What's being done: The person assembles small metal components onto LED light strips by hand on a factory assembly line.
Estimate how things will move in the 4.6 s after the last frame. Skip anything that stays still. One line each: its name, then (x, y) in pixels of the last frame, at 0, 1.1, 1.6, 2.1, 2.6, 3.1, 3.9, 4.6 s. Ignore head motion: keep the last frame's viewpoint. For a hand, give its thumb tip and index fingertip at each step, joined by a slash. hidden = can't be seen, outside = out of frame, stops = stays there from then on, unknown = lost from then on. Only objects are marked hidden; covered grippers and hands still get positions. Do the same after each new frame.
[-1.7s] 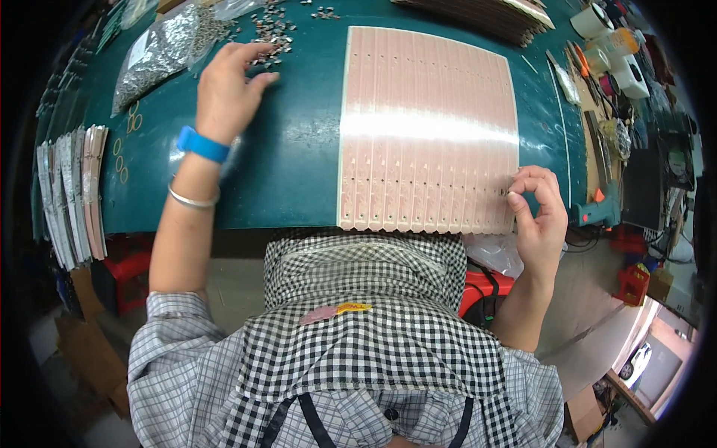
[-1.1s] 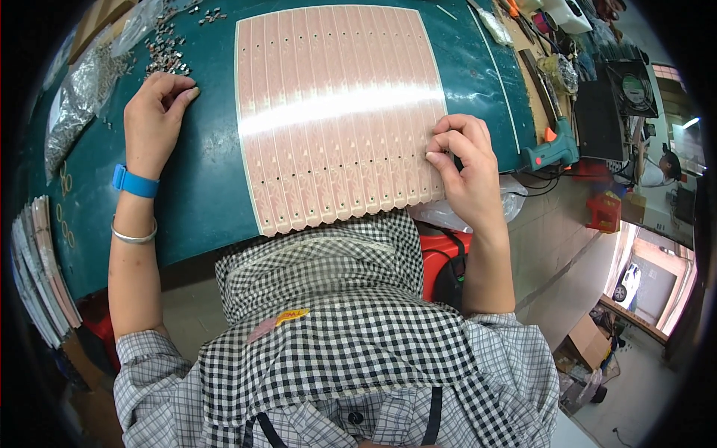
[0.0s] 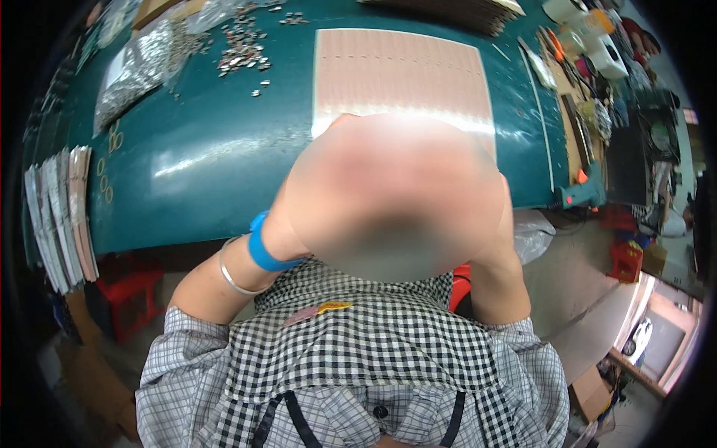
small metal clip: hidden (279, 88) (274, 71) (391, 205) (381, 212) (474, 168) (449, 177) (450, 179)
small metal clip: hidden hidden hidden hidden hidden hidden (264, 100) (287, 129)
left hand: (398, 195)/(386, 140) (274, 88)/(266, 84) (266, 72)/(265, 71) (388, 209)/(381, 196) (376, 204)/(350, 196) (259, 94)/(257, 76) (258, 100)/(254, 91) (280, 131)/(281, 123)
right hand: (405, 196)/(400, 183) (467, 183)/(473, 179) (465, 181)/(469, 177) (438, 205)/(443, 191) (383, 231)/(394, 221) (477, 168)/(476, 161) (454, 178)/(458, 178) (467, 183)/(467, 174)

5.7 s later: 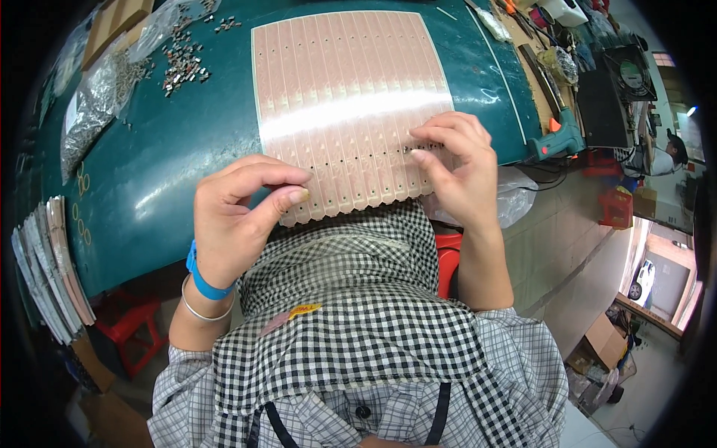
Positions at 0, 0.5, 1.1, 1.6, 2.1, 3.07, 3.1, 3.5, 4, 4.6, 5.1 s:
small metal clip: (308, 185) (352, 206) (396, 145) (396, 151) stops
small metal clip: hidden hidden hidden hidden (210, 79) (277, 158) (294, 170) (350, 214) (385, 148) (386, 151) (391, 151)
small metal clip: hidden hidden hidden hidden hidden hidden hidden hidden hidden (207, 89) (259, 131)
left hand: (300, 191)/(302, 174) (349, 205)/(349, 190) (209, 76)/(208, 68) (209, 77)/(203, 74) (205, 84)/(203, 74) (258, 157)/(259, 139) (284, 176)/(284, 158) (350, 220)/(330, 185) (197, 87)/(190, 83) (201, 91)/(198, 82) (249, 138)/(254, 126)
right hand: (415, 155)/(418, 142) (365, 213)/(365, 201) (411, 146)/(411, 141) (409, 152)/(411, 149) (426, 152)/(426, 131) (419, 159)/(415, 143) (411, 165)/(407, 149) (356, 215)/(357, 204) (397, 146)/(396, 141) (397, 149)/(398, 146) (402, 150)/(401, 141)

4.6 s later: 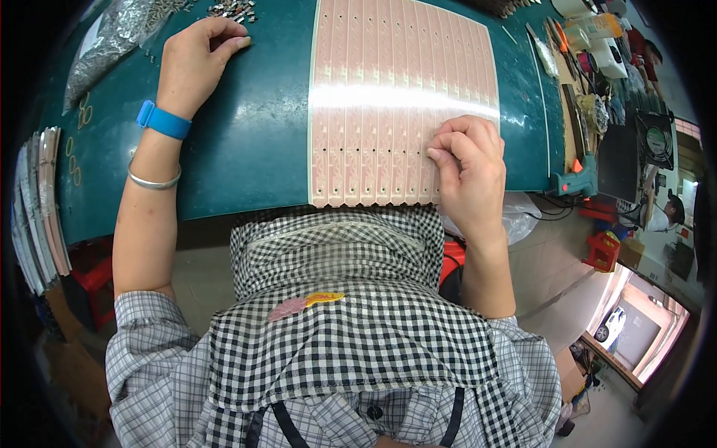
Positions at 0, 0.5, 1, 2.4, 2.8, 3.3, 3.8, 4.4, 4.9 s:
small metal clip: (249, 37) (318, 95) hidden hidden (419, 248) (440, 153) (417, 148) stops
left hand: (242, 38)/(240, 28) (304, 98)/(312, 87) (396, 209)/(399, 167) (370, 195)/(376, 174) (413, 248)/(412, 211) (246, 12)/outside (254, 14)/(251, 11) (248, 7)/(244, 9) (247, 4)/(243, 6)
right hand: (438, 150)/(441, 148) (445, 152)/(448, 144) (402, 208)/(410, 196) (562, 184)/(570, 175) (418, 256)/(426, 249) (450, 156)/(454, 152) (426, 149)/(429, 144) (430, 145)/(430, 140) (432, 145)/(431, 141)

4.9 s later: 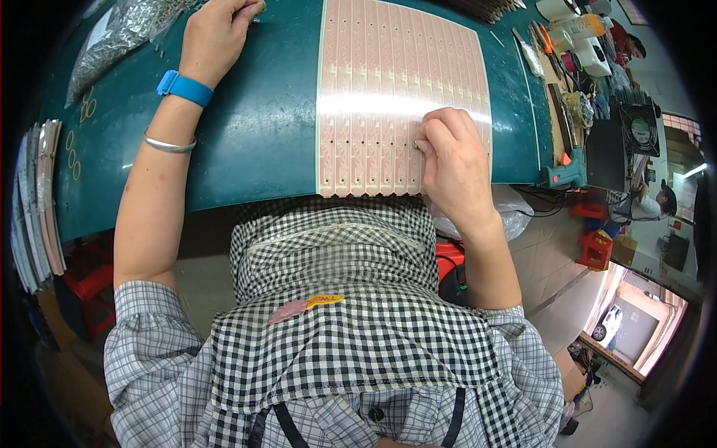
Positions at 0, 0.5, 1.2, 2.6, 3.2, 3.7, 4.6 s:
small metal clip: (263, 4) (279, 0) (407, 162) (403, 146) hidden hidden hidden
small metal clip: hidden hidden hidden (359, 100) (407, 131) (394, 142) (381, 147)
small metal clip: hidden hidden hidden hidden hidden (270, 28) (331, 65)
left hand: (257, 6)/(253, 7) (263, 3)/(269, 1) (395, 162)/(404, 137) (346, 94)/(354, 92) (400, 130)/(404, 134) (262, 28)/(258, 22) (315, 59)/(313, 56)
right hand: (430, 141)/(428, 137) (430, 142)/(428, 136) (413, 167)/(415, 158) (415, 148)/(417, 136) (410, 139)/(419, 131) (406, 142)/(409, 137) (396, 146)/(395, 143)

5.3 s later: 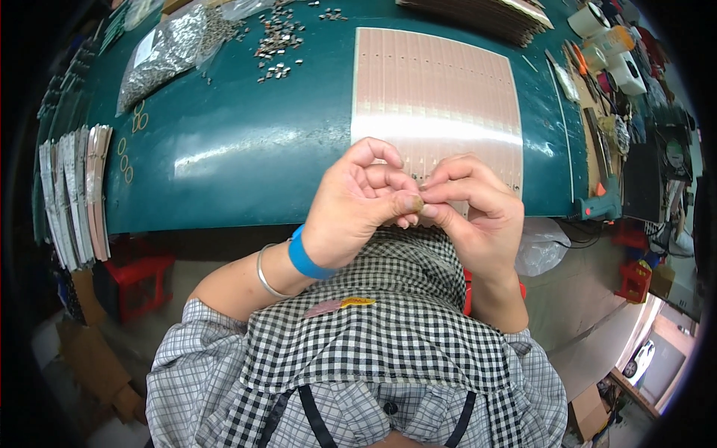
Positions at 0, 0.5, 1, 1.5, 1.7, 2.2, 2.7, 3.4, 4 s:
small metal clip: (422, 202) (419, 179) (405, 174) (396, 173) (398, 172) hidden hidden hidden hidden
small metal clip: hidden hidden hidden (295, 74) (293, 76) (417, 186) (406, 183) (393, 173) (386, 174)
small metal clip: hidden hidden hidden hidden hidden hidden hidden (328, 94) (355, 161)
left hand: (415, 194)/(400, 161) (286, 72)/(277, 67) (297, 75)/(288, 72) (289, 75)/(278, 70) (284, 75)/(275, 71) (411, 182)/(411, 162) (310, 88)/(306, 74) (321, 97)/(322, 87) (343, 165)/(349, 154)
right hand: (422, 205)/(425, 195) (429, 179)/(431, 177) (415, 172)/(417, 169) (412, 169)/(410, 171) (414, 168)/(411, 167) (427, 190)/(429, 181) (419, 183)/(418, 181) (404, 169)/(404, 168) (400, 173)/(399, 172)

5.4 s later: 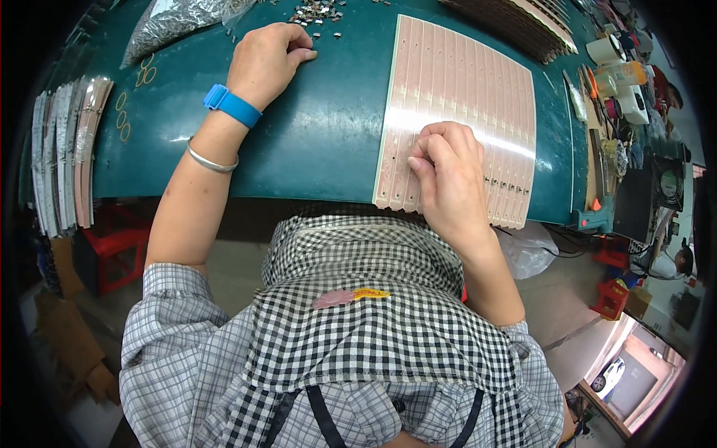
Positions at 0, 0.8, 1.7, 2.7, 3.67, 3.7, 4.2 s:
small metal clip: hidden (326, 53) hidden (402, 187) (398, 158) stops
right hand: (417, 161)/(422, 155) (420, 160)/(422, 154) (415, 159)/(420, 152) (407, 187)/(413, 181) (413, 158)/(411, 152) stops

